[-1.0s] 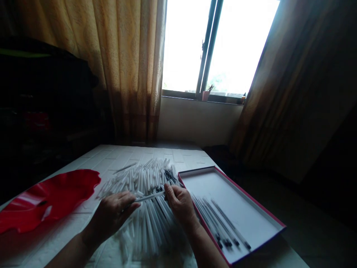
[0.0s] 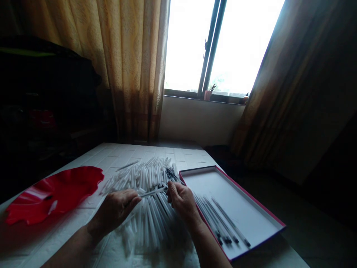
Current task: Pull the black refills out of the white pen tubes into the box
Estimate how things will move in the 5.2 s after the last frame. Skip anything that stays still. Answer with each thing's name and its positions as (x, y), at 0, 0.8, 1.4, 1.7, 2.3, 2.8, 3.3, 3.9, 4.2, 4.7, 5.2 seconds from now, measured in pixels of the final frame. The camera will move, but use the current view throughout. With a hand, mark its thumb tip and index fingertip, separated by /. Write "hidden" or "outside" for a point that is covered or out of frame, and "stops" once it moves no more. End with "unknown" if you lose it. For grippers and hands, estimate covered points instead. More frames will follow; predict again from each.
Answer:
right hand: (169, 180)/(168, 197) (167, 184)/(168, 194) (170, 182)/(168, 193) (168, 185)/(167, 193) (170, 183)/(166, 189) (168, 187)/(165, 191) (167, 188)/(165, 192) (168, 187)/(167, 192) (169, 184)/(168, 191) (167, 188)/(167, 191) (168, 190)/(166, 190)

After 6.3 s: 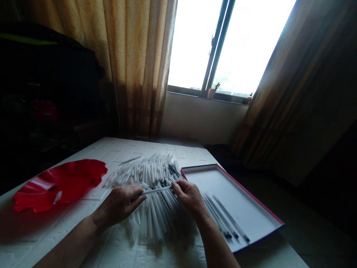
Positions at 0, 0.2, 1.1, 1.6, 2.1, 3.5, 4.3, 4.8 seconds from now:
right hand: (172, 183)/(172, 193) (172, 184)/(171, 190) (173, 184)/(170, 189) (173, 183)/(171, 190) (173, 182)/(171, 190) (173, 184)/(168, 187) (184, 178)/(181, 178) (190, 177)/(187, 175)

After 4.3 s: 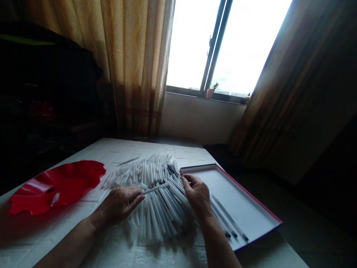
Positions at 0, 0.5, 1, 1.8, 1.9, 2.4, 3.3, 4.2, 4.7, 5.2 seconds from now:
white pen tube: (153, 189) (153, 190) (154, 191) (148, 180) (148, 181) (153, 187) (160, 192) hidden hidden hidden
thin black refill: hidden hidden hidden (183, 169) (180, 173) (179, 176) hidden hidden hidden hidden
left hand: (143, 196)/(140, 201) (143, 197)/(141, 201) (144, 197)/(142, 201) (139, 186)/(137, 188) (139, 187)/(138, 188) (142, 192)/(144, 191) (150, 200)/(146, 204) (135, 176)/(128, 195) (138, 188)/(141, 186) (137, 187)/(141, 185)
right hand: (183, 178)/(180, 178) (189, 176)/(186, 175) (170, 185)/(167, 189) (191, 171)/(188, 174) (185, 175)/(182, 178) (183, 181)/(180, 185) (174, 174)/(168, 186) (211, 163)/(205, 176) (171, 179)/(163, 185) (169, 186)/(168, 196)

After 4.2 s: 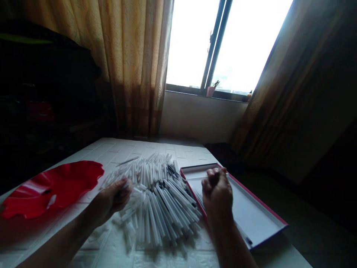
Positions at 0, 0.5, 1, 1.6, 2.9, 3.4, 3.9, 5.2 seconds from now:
left hand: (132, 177)/(126, 197) (136, 189)/(140, 187) (135, 188)/(140, 187) (137, 188)/(140, 186) (144, 198)/(147, 194) (143, 193)/(145, 190) (144, 195)/(145, 193) (140, 192)/(141, 189)
right hand: (213, 163)/(207, 177) (170, 181)/(163, 186) (168, 187)/(168, 198) (202, 199)/(198, 203) (166, 184)/(163, 189) (176, 178)/(173, 190) (171, 183)/(171, 189) (174, 183)/(174, 185)

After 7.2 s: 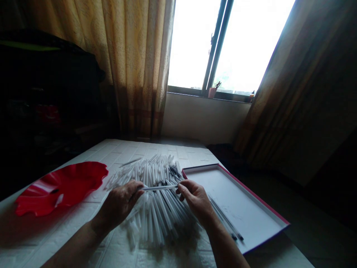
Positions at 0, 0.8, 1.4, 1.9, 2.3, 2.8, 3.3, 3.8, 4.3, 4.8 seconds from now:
white pen tube: (159, 188) (159, 188) (160, 189) (159, 189) (159, 189) (159, 189) (158, 189) (159, 190) (152, 178) (151, 179)
left hand: (142, 191)/(143, 189) (142, 192)/(143, 190) (143, 193)/(143, 190) (142, 193)/(144, 190) (142, 192)/(144, 190) (143, 192)/(144, 193) (143, 193)/(143, 195) (144, 193)/(145, 194) (138, 186)/(137, 181) (139, 185)/(136, 181)
right hand: (176, 184)/(177, 189) (176, 185)/(177, 191) (178, 183)/(178, 189) (178, 181)/(178, 190) (179, 182)/(178, 191) (177, 187)/(177, 190) (191, 183)/(188, 181) (179, 186)/(177, 191) (207, 171)/(204, 173) (190, 185)/(186, 186)

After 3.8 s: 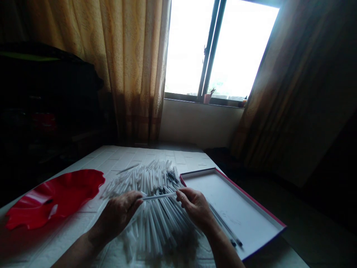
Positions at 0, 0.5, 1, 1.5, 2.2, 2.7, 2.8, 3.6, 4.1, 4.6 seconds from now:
white pen tube: (157, 197) (150, 184) (148, 185) (158, 197) (166, 197) (180, 186) (184, 184) hidden hidden hidden
left hand: (141, 201)/(142, 201) (136, 193)/(135, 188) (136, 192)/(134, 188) (143, 200)/(144, 197) (155, 210)/(147, 222) (145, 202)/(135, 222) (139, 195)/(133, 214) (130, 190)/(132, 191) (141, 206)/(148, 195) (137, 199)/(139, 188)
right hand: (177, 192)/(175, 197) (204, 176)/(201, 178) (188, 191)/(184, 192) (173, 192)/(171, 194) (183, 180)/(177, 187) (196, 178)/(190, 184) (199, 176)/(193, 181) (166, 200)/(162, 199) (147, 219)/(148, 222) (150, 228)/(150, 214)

